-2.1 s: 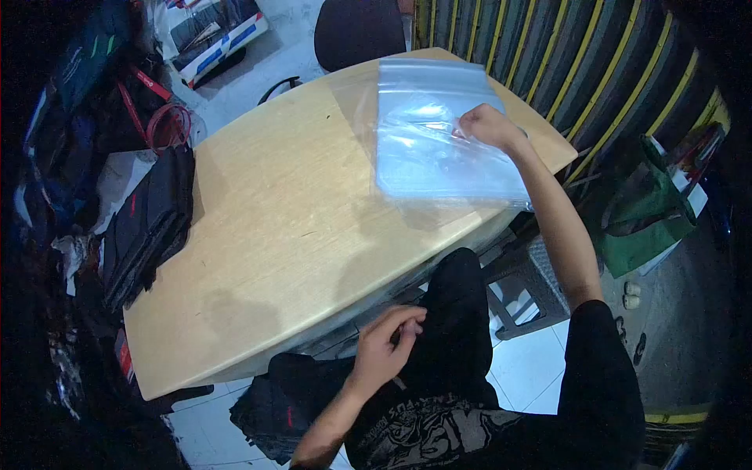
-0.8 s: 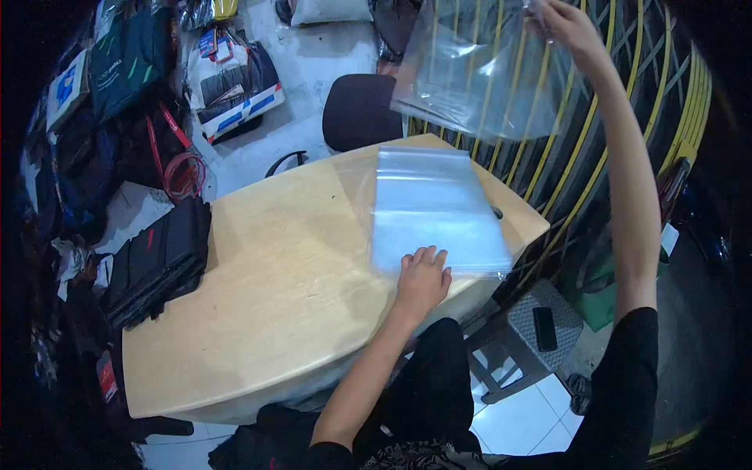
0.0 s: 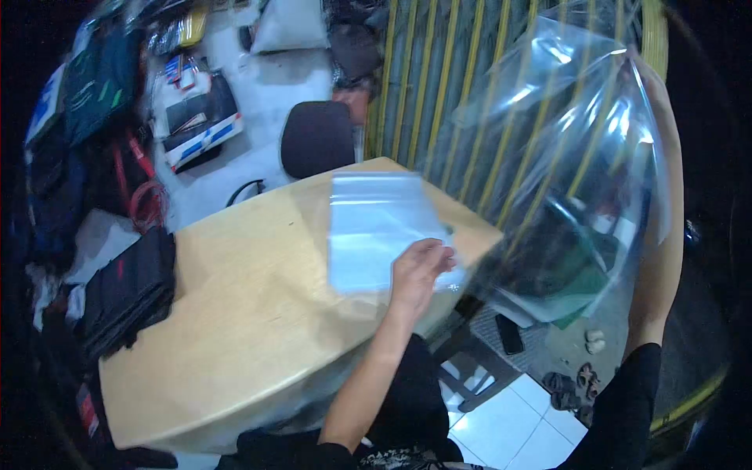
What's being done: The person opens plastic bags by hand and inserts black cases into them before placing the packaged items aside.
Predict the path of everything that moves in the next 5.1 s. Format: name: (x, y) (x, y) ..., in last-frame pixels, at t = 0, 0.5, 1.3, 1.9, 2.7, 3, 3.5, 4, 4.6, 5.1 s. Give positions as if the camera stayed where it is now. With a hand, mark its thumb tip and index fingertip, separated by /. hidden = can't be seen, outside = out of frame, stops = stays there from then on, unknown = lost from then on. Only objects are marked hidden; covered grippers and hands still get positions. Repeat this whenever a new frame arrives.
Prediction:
clear plastic bag: (552, 176) (270, 272) (262, 286) (266, 305) (273, 315) (275, 313) (278, 308) (293, 295) (306, 282) (292, 288)
left hand: (435, 247)/(440, 242) (231, 364)/(234, 357) (251, 338)/(259, 345) (224, 358)/(218, 345) (235, 371)/(217, 346) (229, 376)/(217, 353) (229, 369)/(220, 345) (270, 313)/(267, 290) (370, 326)/(364, 301) (357, 328)/(346, 309)
right hand: (625, 51)/(613, 51) (274, 130)/(285, 135) (273, 290)/(274, 288) (314, 316)/(300, 299) (333, 329)/(318, 306) (345, 302)/(338, 277) (358, 307)/(346, 274) (343, 321)/(332, 261) (258, 275)/(274, 215) (278, 265)/(293, 219)

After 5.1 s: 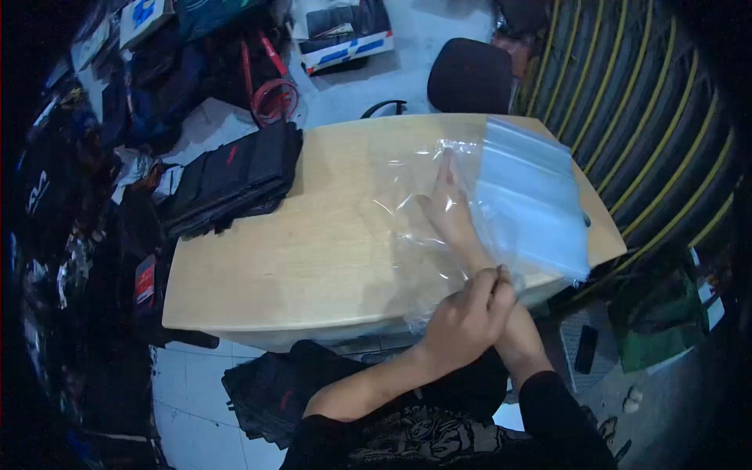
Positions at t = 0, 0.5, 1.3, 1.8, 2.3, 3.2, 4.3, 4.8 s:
clear plastic bag: (437, 223) (405, 198) (406, 195) (398, 204) (397, 198) (391, 220) stops
black ViewSonic case: (233, 173) (233, 173) (233, 173) (233, 173) (233, 173) (233, 173) (273, 344) (277, 353)
left hand: (499, 294)/(499, 271) (490, 284)/(491, 264) (453, 249)/(456, 226) (461, 251)/(468, 227) (432, 227)/(440, 208) (249, 192)/(242, 172) (254, 435)/(257, 423) (234, 389)/(229, 377)
right hand: (421, 193)/(453, 151) (352, 202)/(403, 131) (399, 195)/(421, 150) (367, 229)/(384, 169) (424, 258)/(419, 228) (439, 323)/(432, 315) (298, 261)/(286, 285) (303, 351)/(296, 327)

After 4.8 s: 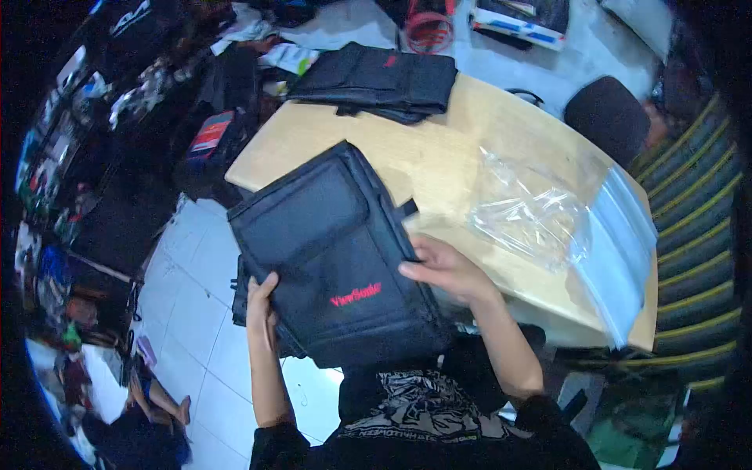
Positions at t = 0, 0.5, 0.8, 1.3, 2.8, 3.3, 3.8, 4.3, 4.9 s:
clear plastic bag: (535, 206) (535, 206) (535, 206) (535, 206) (573, 213) (567, 200) (576, 180) (572, 176) (558, 161)
black ViewSonic case: (335, 258) (390, 272) (471, 294) (629, 376) (583, 362) (570, 342) (582, 304) (577, 294) (574, 267)
left hand: (277, 275)/(271, 260) (309, 310)/(287, 280) (406, 320)/(383, 311) (557, 459)/(582, 372) (552, 251)/(560, 242) (531, 244)/(534, 236) (552, 250)/(568, 219) (601, 231)/(604, 227) (580, 224)/(591, 217)
right hand: (400, 273)/(394, 244) (447, 279)/(471, 257) (474, 315)/(524, 291) (520, 411)/(583, 369) (545, 294)/(589, 260) (577, 257)/(584, 232) (596, 246)/(583, 248) (581, 271)/(588, 245) (593, 324)/(569, 303)

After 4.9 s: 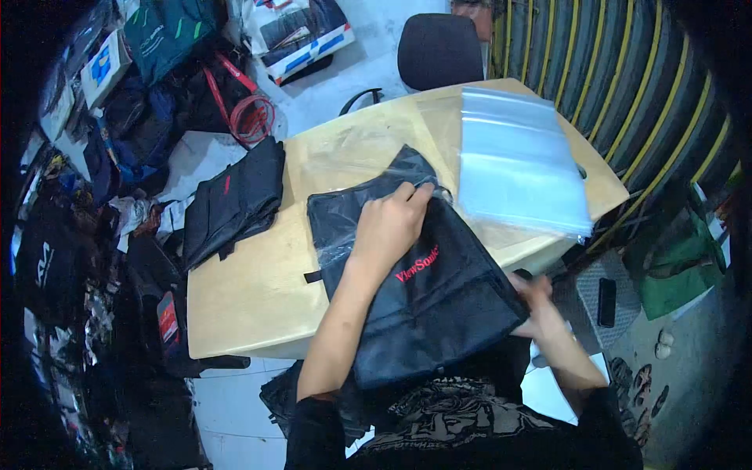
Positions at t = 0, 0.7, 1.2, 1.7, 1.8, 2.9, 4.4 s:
clear plastic bag: (358, 176) (376, 187) (370, 195) (358, 180) (358, 181) (388, 208) (392, 217)
black ViewSonic case: (411, 270) (432, 264) (432, 257) (423, 254) (421, 256) (409, 230) (388, 218)
left hand: (423, 203)/(429, 187) (346, 265)/(343, 256) (359, 279)/(356, 251) (340, 241)/(330, 246) (338, 240)/(325, 241) (467, 247)/(478, 222) (378, 310)/(372, 315)
right hand: (515, 268)/(476, 270) (498, 292)/(485, 278) (508, 281)/(494, 274) (495, 289)/(481, 282) (494, 288)/(482, 281) (450, 274)/(446, 259) (424, 253)/(417, 253)

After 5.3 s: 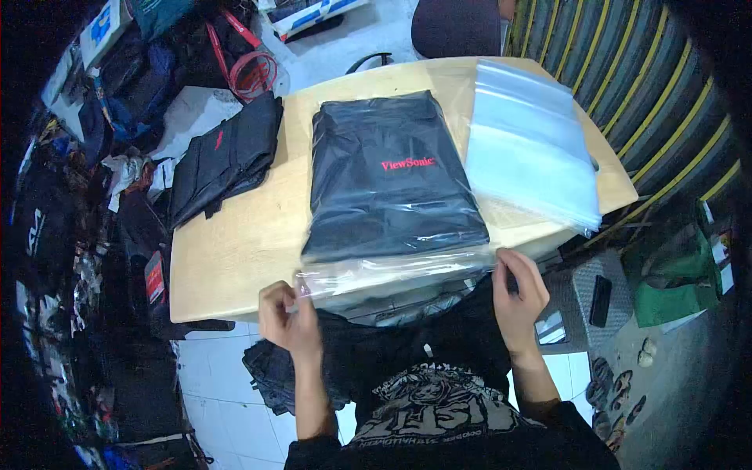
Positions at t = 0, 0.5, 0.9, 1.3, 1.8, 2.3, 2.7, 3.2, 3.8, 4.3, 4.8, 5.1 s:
clear plastic bag: (390, 188) (391, 207) (407, 211) (411, 224) (413, 241) (412, 234) (409, 232) (408, 244) (413, 265) stops
black ViewSonic case: (390, 176) (390, 176) (390, 176) (406, 214) (411, 239) (408, 228) (400, 225) (399, 242) (405, 266) stops
left hand: (292, 280)/(294, 297) (307, 307)/(318, 314) (341, 329)/(339, 340) (342, 338)/(343, 354) (338, 359)/(348, 332) (354, 315)/(354, 315) (357, 316)/(357, 321) (366, 363)/(358, 327) (369, 409)/(369, 382) (371, 415)/(375, 396) (366, 421)/(375, 400) (364, 425)/(380, 404)
right hand: (498, 263)/(502, 256) (505, 290)/(507, 277) (522, 288)/(530, 271) (537, 307)/(541, 309) (533, 295)/(524, 287) (503, 270)/(500, 286) (503, 265)/(505, 285) (506, 331)/(499, 291) (521, 359)/(508, 337) (518, 358)/(511, 350) (525, 359)/(523, 353) (520, 364)/(521, 367)

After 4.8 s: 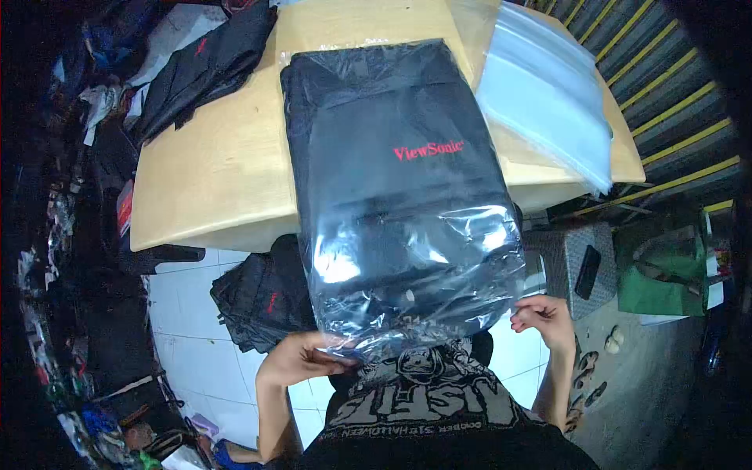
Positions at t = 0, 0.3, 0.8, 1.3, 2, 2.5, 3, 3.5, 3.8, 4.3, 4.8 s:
clear plastic bag: (402, 200) (401, 197) (400, 193) (316, 266) (238, 400) (237, 406) (266, 375) (266, 375) (266, 375) hidden hidden
black ViewSonic case: (402, 188) (401, 188) (399, 185) (310, 257) (236, 400) (236, 406) (266, 375) (266, 375) (266, 375) hidden hidden
clear plastic bag: hidden hidden hidden hidden hidden hidden hidden (467, 80) (538, 79) (560, 84) hidden
left hand: (335, 369)/(347, 344) (332, 373)/(352, 350) (336, 272)/(340, 258) (271, 432)/(238, 365) (224, 443)/(222, 434) (220, 430)/(219, 425) (246, 405)/(245, 407) (244, 362)/(244, 365) (290, 271)/(292, 263) (400, 260)/(412, 256) (431, 192)/(447, 191)
right hand: (518, 315)/(516, 308) (512, 320)/(512, 323) (497, 249)/(489, 241) (435, 266)/(414, 244) (269, 212)/(268, 213) (280, 194)/(279, 198) (283, 201)/(283, 199) (421, 135)/(418, 133) (544, 120)/(552, 106) (605, 55)/(606, 68) unknown

